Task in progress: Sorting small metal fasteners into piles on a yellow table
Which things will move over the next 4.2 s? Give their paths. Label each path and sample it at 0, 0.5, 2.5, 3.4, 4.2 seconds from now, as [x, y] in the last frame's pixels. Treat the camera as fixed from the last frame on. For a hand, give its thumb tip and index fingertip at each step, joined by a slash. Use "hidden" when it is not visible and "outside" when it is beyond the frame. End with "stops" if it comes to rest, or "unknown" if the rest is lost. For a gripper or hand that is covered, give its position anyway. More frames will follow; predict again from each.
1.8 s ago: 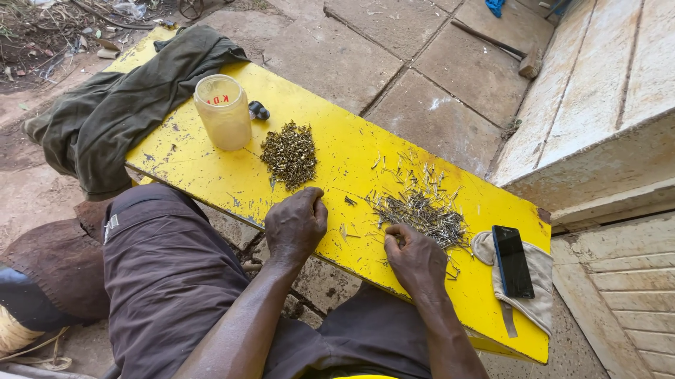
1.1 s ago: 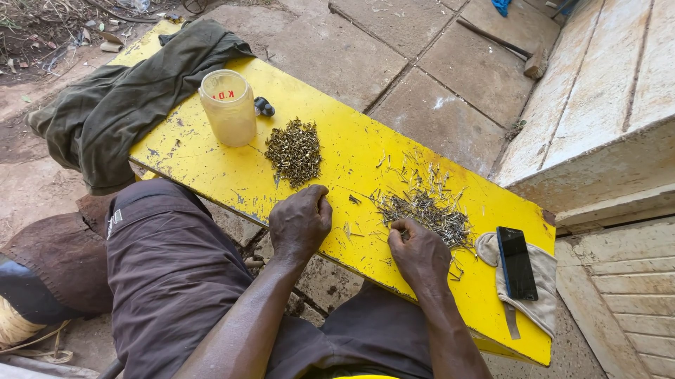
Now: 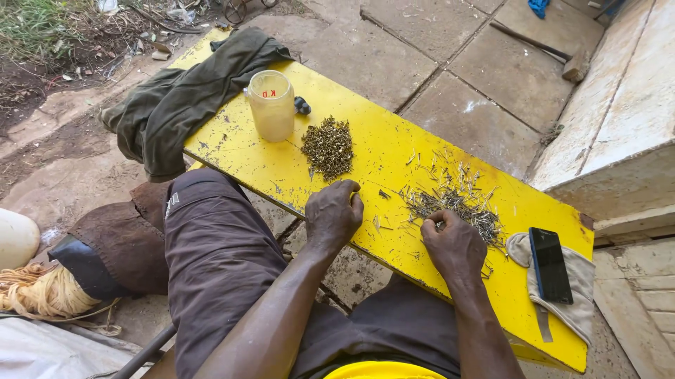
left hand: [354, 194]/[357, 190] [319, 295]/[318, 282] outside [364, 285]/[364, 279] [352, 206]/[356, 206]
right hand: [430, 223]/[431, 223] [395, 212]/[397, 211] [403, 209]/[404, 212] [418, 213]/[418, 212] [418, 207]/[417, 206]

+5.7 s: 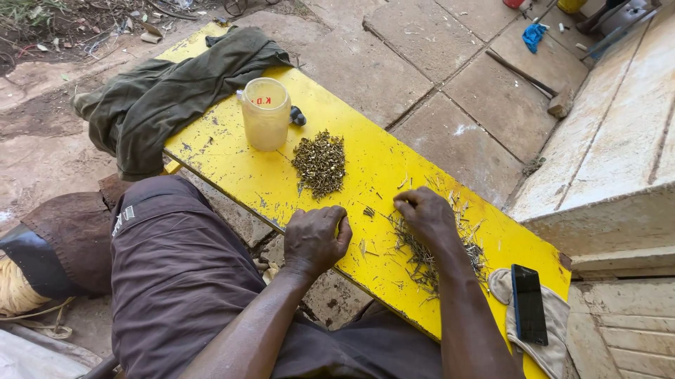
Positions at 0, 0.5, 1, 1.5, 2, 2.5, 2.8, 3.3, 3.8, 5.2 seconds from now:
pile of silver nails: [443, 256] [443, 256] [433, 256] [453, 250] stops
right hand: [398, 203]/[396, 201] [388, 201]/[387, 201] [415, 226]/[411, 224] [412, 245]/[406, 241] [412, 242]/[408, 239] [406, 243]/[403, 243] [402, 245]/[399, 244] [404, 244]/[402, 245] [376, 256]/[376, 255] [404, 242]/[400, 244]

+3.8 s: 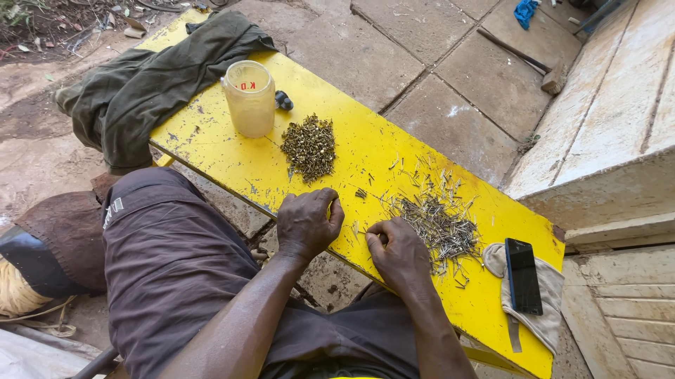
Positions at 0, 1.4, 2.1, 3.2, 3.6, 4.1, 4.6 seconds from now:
right hand: [370, 235]/[371, 235] [398, 221]/[395, 223] [403, 225]/[401, 225] [397, 216]/[394, 215] [375, 194]/[372, 193] [406, 205]/[405, 202] [436, 240]/[433, 233]

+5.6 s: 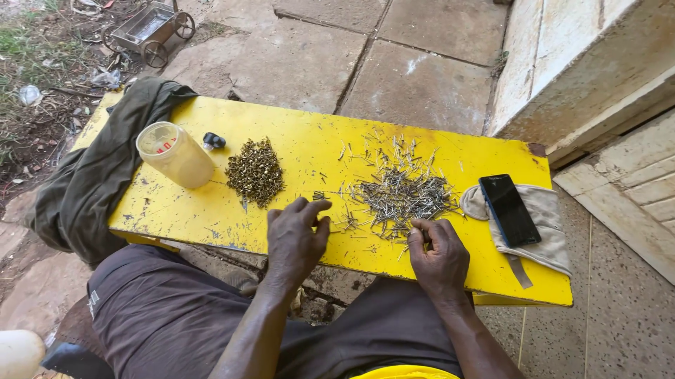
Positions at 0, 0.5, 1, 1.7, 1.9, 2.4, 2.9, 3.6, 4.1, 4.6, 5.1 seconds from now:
left hand: [325, 218]/[330, 208] [304, 216]/[308, 211] [293, 208]/[299, 203] stops
right hand: [417, 229]/[413, 223] [412, 230]/[408, 222] [360, 231]/[355, 227] [358, 220]/[357, 217] [360, 220]/[357, 213] [360, 214]/[361, 209] [353, 211]/[348, 208] [341, 194]/[342, 191] [352, 208]/[351, 208] [350, 211]/[355, 214] [352, 210]/[356, 212]

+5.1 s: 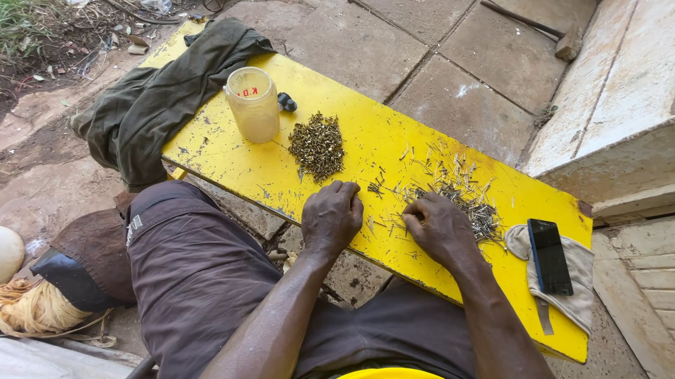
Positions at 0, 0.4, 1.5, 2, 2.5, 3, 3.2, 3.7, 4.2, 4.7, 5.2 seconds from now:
pile of silver nails: [462, 211] [462, 211] [462, 211] [462, 211] [462, 211] [461, 217] [451, 219] [451, 218] [456, 217] stops
right hand: [407, 214]/[408, 216] [405, 218]/[406, 223] [409, 234]/[412, 230] [397, 173]/[393, 171] [426, 187]/[411, 181] [416, 201]/[410, 196] [429, 198]/[420, 194] [441, 197]/[424, 192] [440, 204]/[423, 198] [431, 212]/[417, 205] [405, 217]/[403, 214]

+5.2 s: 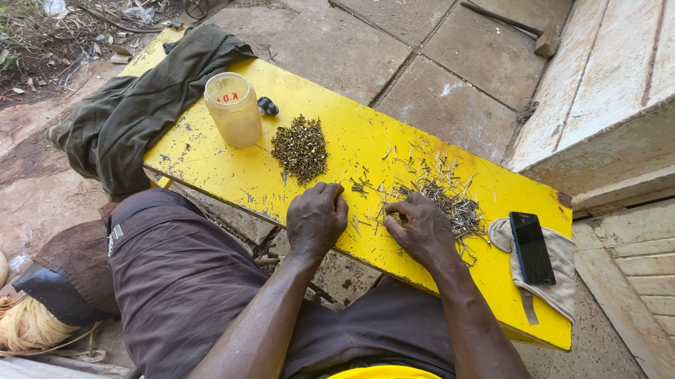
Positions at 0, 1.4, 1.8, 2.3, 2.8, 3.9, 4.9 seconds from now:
pile of silver nails: [445, 208] [445, 208] [445, 208] [438, 212] [423, 212] [438, 211] [427, 213]
right hand: [390, 215]/[388, 212] [383, 204]/[383, 206] [407, 174]/[398, 171] [399, 186]/[385, 181] [432, 195]/[419, 189] [405, 194]/[391, 182] [424, 197]/[411, 177]

